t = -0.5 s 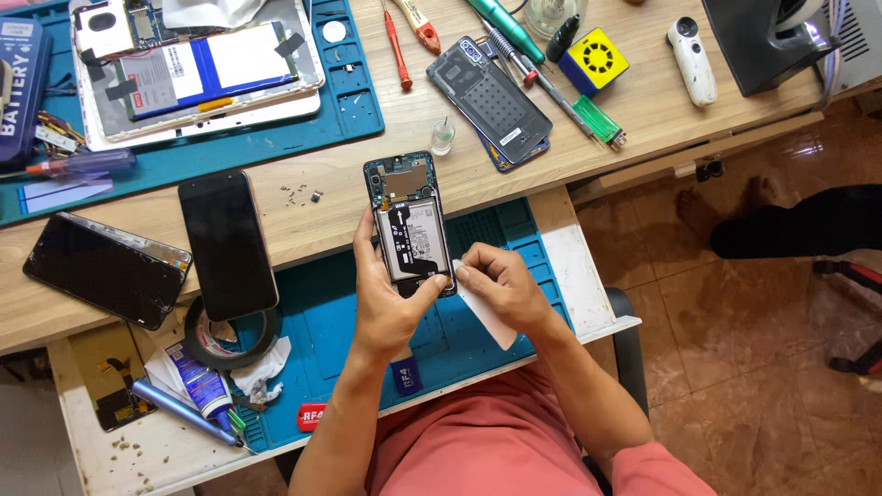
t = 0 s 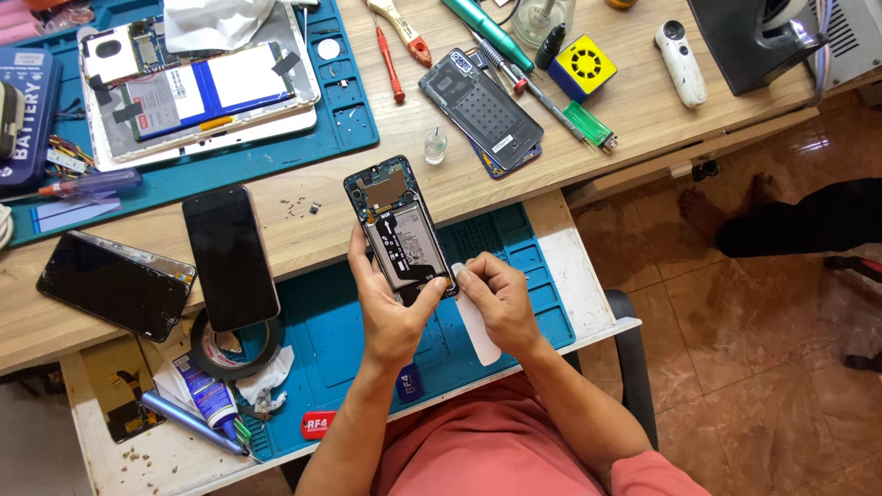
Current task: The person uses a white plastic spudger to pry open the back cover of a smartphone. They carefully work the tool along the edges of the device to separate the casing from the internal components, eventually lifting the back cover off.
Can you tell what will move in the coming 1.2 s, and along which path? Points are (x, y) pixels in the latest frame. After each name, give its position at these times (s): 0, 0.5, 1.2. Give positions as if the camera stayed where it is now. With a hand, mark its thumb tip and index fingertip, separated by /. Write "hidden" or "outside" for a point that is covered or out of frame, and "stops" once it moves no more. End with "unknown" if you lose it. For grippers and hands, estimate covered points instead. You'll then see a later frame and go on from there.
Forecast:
opened smartphone with exposed battery: (400, 230) (409, 245) (406, 245)
white plastic pry card: (475, 320) (485, 329) (466, 299)
left hand: (441, 282)/(358, 217) (429, 272)/(375, 225) (429, 273)/(374, 223)
right hand: (464, 270)/(461, 292) (455, 282)/(456, 304) (459, 285)/(460, 313)

